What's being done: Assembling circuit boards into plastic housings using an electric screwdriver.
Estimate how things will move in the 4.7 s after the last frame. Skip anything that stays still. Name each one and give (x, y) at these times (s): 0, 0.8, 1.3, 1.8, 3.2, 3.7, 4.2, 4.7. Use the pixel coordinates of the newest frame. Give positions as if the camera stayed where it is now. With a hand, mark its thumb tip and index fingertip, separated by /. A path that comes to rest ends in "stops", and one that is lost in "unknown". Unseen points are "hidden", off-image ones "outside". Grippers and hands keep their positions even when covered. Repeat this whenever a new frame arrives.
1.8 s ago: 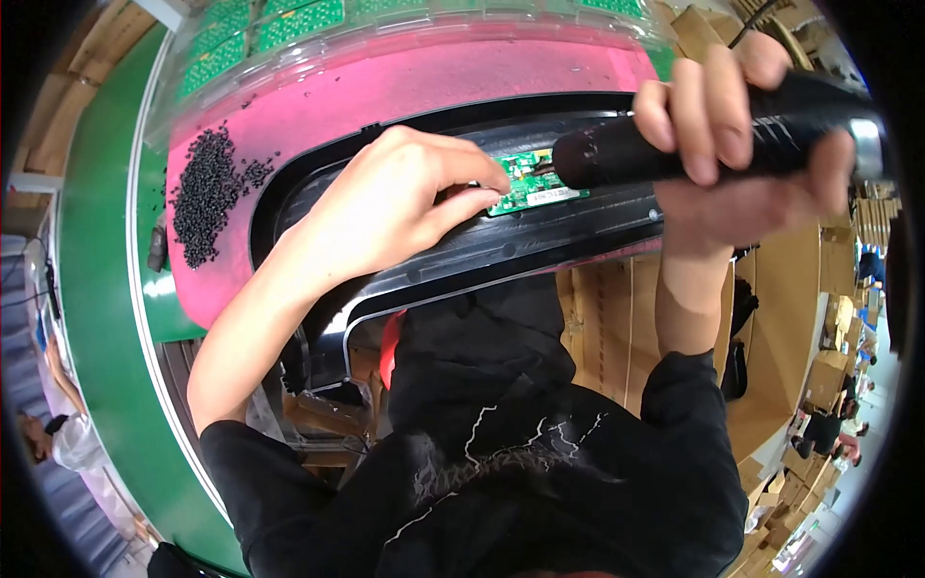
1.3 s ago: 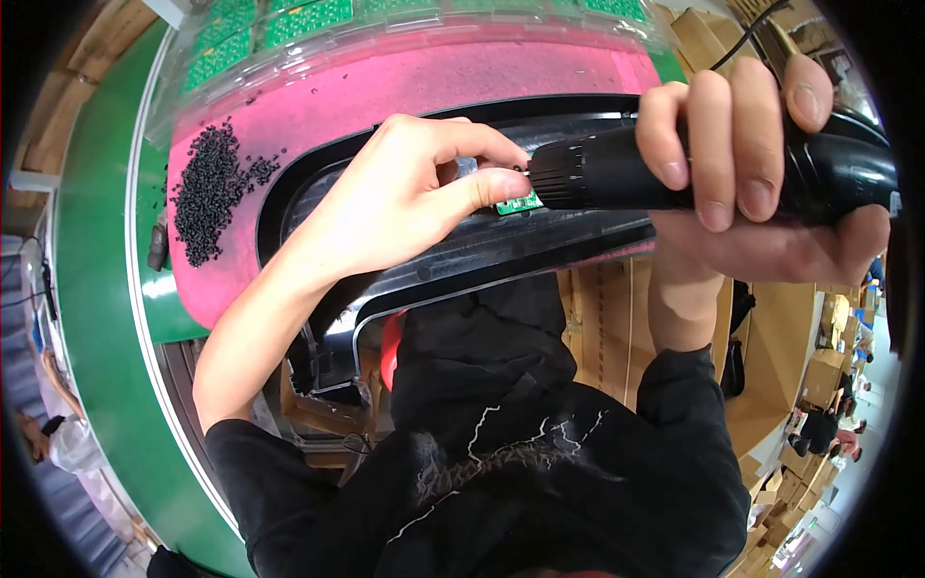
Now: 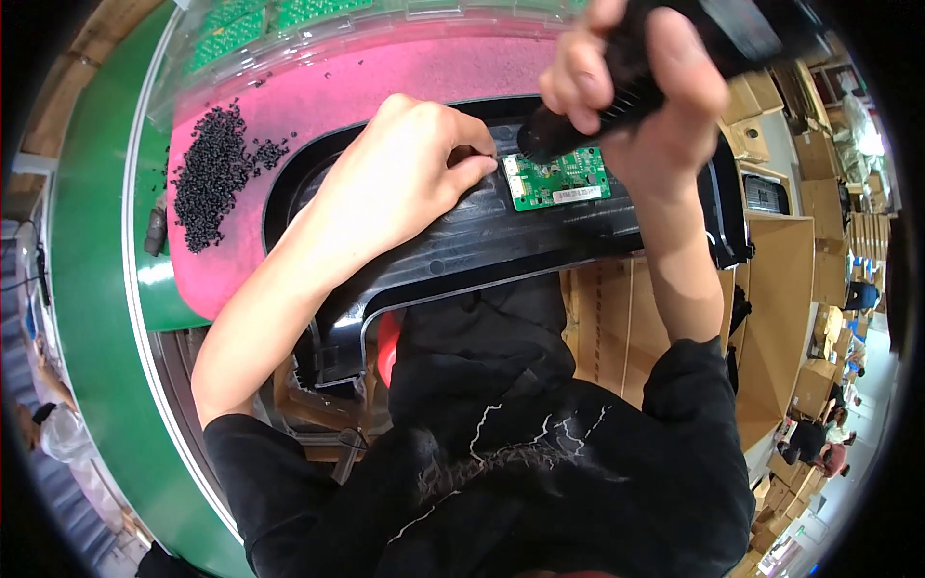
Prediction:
black electric screwdriver: (650, 65) (713, 145) (677, 102) (691, 137) (740, 219) (744, 227) (762, 165) (738, 137)
left hand: (483, 161)/(483, 145) (524, 147)/(491, 160) (503, 143)/(494, 138) (499, 183)/(490, 166) (524, 203)/(533, 188) (535, 213)/(538, 191) (507, 163)/(481, 84) (452, 79)/(428, 44)
right hand: (657, 10)/(589, 7) (817, 227)/(688, 96) (722, 139)/(588, 75) (765, 230)/(605, 91) (847, 363)/(852, 220) (852, 367)/(854, 215) (836, 190)/(763, 112) (798, 142)/(722, 96)

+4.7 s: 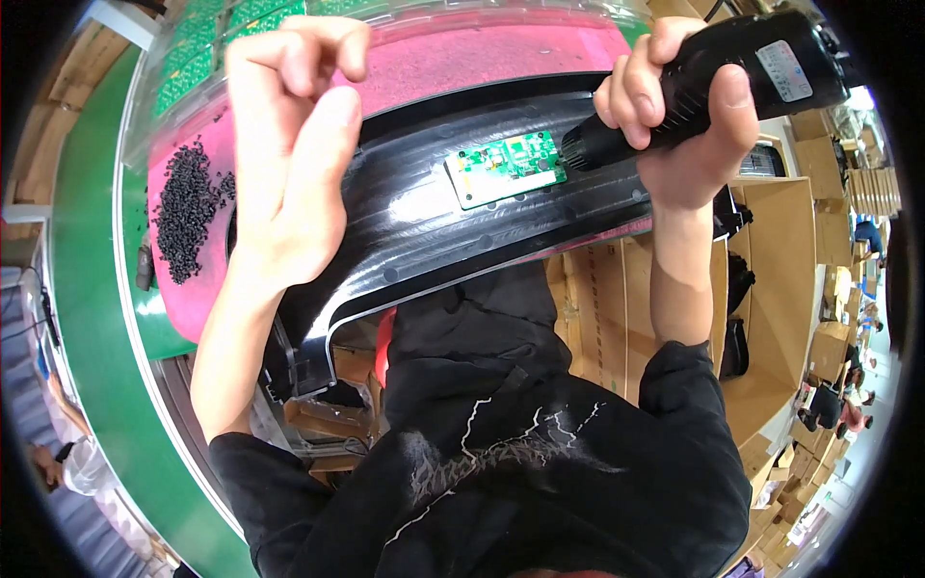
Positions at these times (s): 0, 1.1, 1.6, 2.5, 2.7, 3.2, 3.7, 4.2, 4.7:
black electric screwdriver: (694, 94) (566, 21) stops
black plastic housing: (470, 195) (485, 202) (464, 238) (92, 421) (89, 425) hidden hidden hidden hidden
black plastic housing: hidden hidden hidden hidden hidden hidden (711, 358) (701, 364) (747, 341)
green circuit board: (507, 169) (541, 160) (485, 216) (125, 403) (90, 429) hidden hidden hidden hidden
left hand: (348, 97)/(315, 71) (315, 341)/(326, 309) (280, 401)/(278, 347) (130, 440)/(122, 398) (114, 379)/(115, 341) (335, 264)/(345, 261) (310, 253)/(324, 249) (308, 248)/(320, 252) (302, 264)/(319, 269)

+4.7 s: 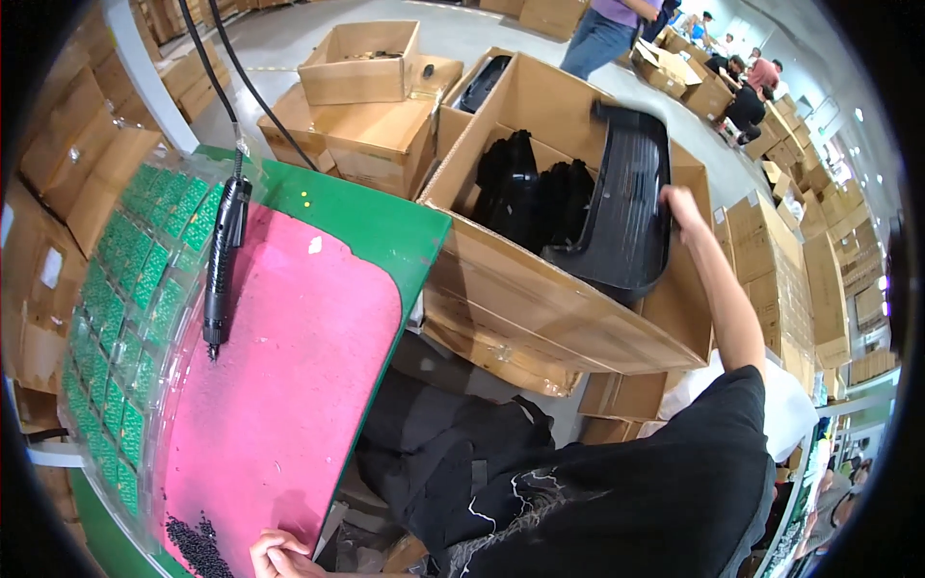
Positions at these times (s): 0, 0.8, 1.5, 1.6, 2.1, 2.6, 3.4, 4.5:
black electric screwdriver: (224, 263) (224, 263) (224, 263) (224, 263) (224, 263) (224, 263) (224, 263) (182, 265)
black plastic housing: (624, 205) (297, 408) (307, 420) (311, 431) stops
green circuit board: hidden (179, 264) (159, 270) (140, 380) (203, 469) (272, 423) stops
left hand: (271, 543)/(281, 538) (271, 563)/(246, 556) (259, 568)/(210, 552) (250, 553)/(188, 533) (250, 497)/(194, 452) (296, 463)/(257, 430) (301, 458)/(260, 427) (246, 417)/(219, 409)
right hand: (661, 195)/(661, 203) (208, 279)/(190, 269) (160, 244)/(155, 244) (137, 342)/(135, 342) (254, 435)/(164, 376) (323, 390)/(273, 369) (324, 386)/(275, 366) (161, 260)/(149, 239)

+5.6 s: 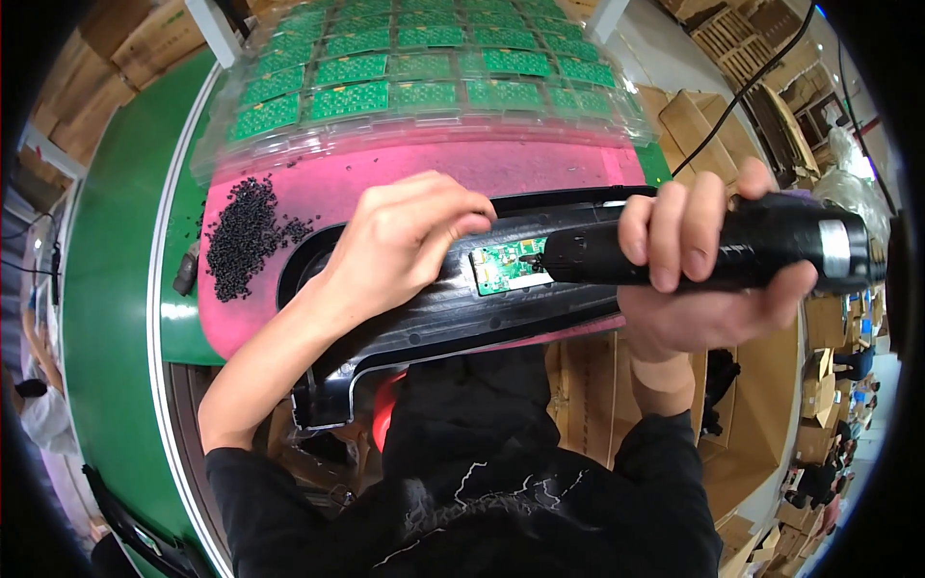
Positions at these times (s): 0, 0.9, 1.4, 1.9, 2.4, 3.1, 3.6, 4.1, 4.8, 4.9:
black electric screwdriver: (708, 249) (667, 287) (663, 280) (690, 227) (667, 182) (644, 159) (604, 247) (588, 212) (554, 150) (568, 156)
left hand: (462, 221)/(474, 214) (488, 282)/(497, 268) (492, 284)/(496, 276) (477, 265)/(481, 256) (476, 269)/(473, 258) (474, 281)/(470, 268) (490, 283)/(487, 264) (479, 251)/(478, 235) (467, 212)/(448, 214) (465, 216)/(449, 213)
right hand: (821, 294)/(749, 167) (776, 430)/(754, 252) (769, 419)/(747, 253) (790, 273)/(707, 160) (679, 171)/(639, 140) (654, 147)/(589, 104) (802, 340)/(724, 178) (742, 264)/(584, 130) (546, 153)/(482, 117) (581, 154)/(504, 117)

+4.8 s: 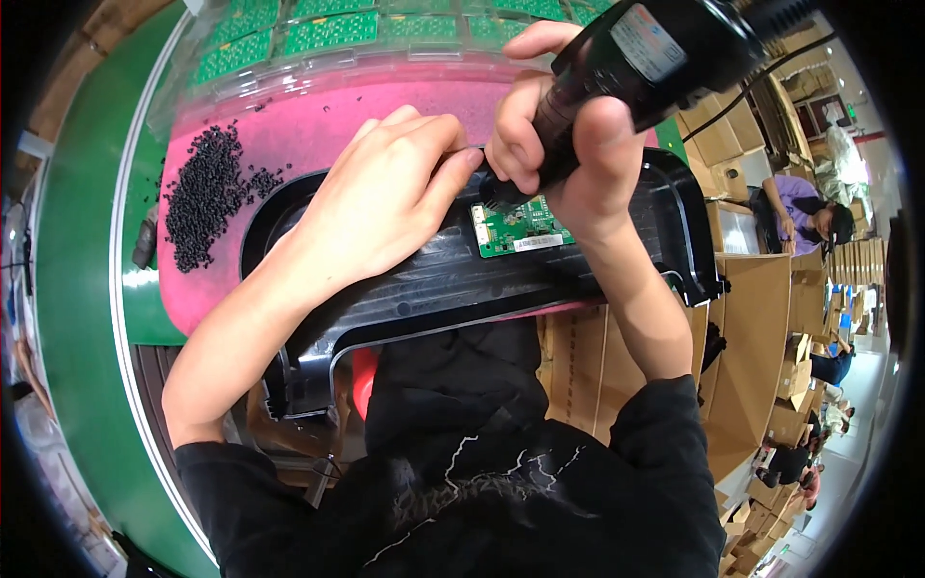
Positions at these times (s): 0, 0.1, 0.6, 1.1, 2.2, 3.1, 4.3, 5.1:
black electric screwdriver: (607, 94) (621, 104) (696, 153) (721, 242) (659, 195) (696, 239) (720, 206) (703, 168)
left hand: (470, 161)/(446, 163) (467, 166)/(447, 162) (462, 195)/(452, 183) (488, 225)/(492, 205) (473, 195)/(464, 185) (480, 240)/(474, 220) (462, 194)/(480, 174) (392, 128)/(432, 97)
right hand: (615, 94)/(504, 47) (652, 104)/(532, 50) (778, 152)/(702, 84) (853, 356)/(820, 181) (739, 245)/(589, 118) (803, 367)/(741, 157) (799, 243)/(700, 125) (719, 183)/(645, 114)

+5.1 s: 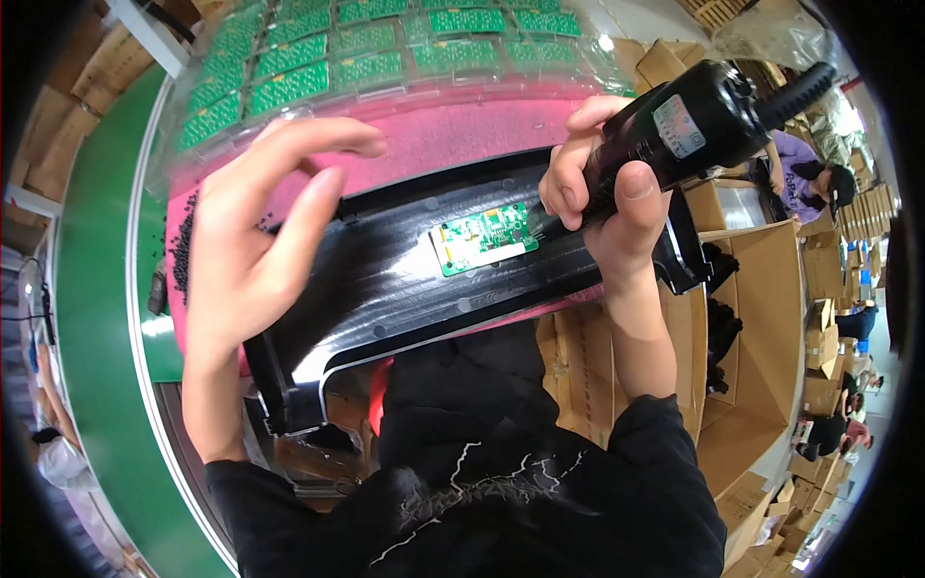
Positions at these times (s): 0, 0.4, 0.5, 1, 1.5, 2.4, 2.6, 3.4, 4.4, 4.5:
black electric screwdriver: (650, 147) (597, 118) (582, 100) (547, 109) stops
black plastic housing: (462, 263) (456, 257) (465, 255) (389, 265) (79, 375) hidden hidden hidden (116, 528) (116, 528)
black plastic housing: hidden hidden hidden hidden hidden (665, 321) (672, 323) (744, 373) (512, 274) (504, 284)
green circuit board: (486, 238) (492, 235) (501, 238) (407, 244) hidden hidden hidden hidden (114, 529) (114, 529)
left hand: (324, 177)/(352, 143) (284, 358)/(266, 388) (304, 388)/(300, 405) (202, 464)/(206, 380) (118, 469)/(109, 429) (116, 332)/(106, 311) (153, 293)/(156, 283) (240, 304)/(253, 290) (308, 313)/(307, 224) (310, 323)/(309, 246)
right hand: (642, 159)/(571, 106) (636, 68)/(620, 79) (623, 75)/(609, 82) (603, 285)/(599, 264) (728, 259)/(732, 247) (630, 342)/(632, 355) (636, 347)/(641, 355) (765, 390)/(762, 391) (680, 337)/(675, 325) (664, 293)/(661, 278)

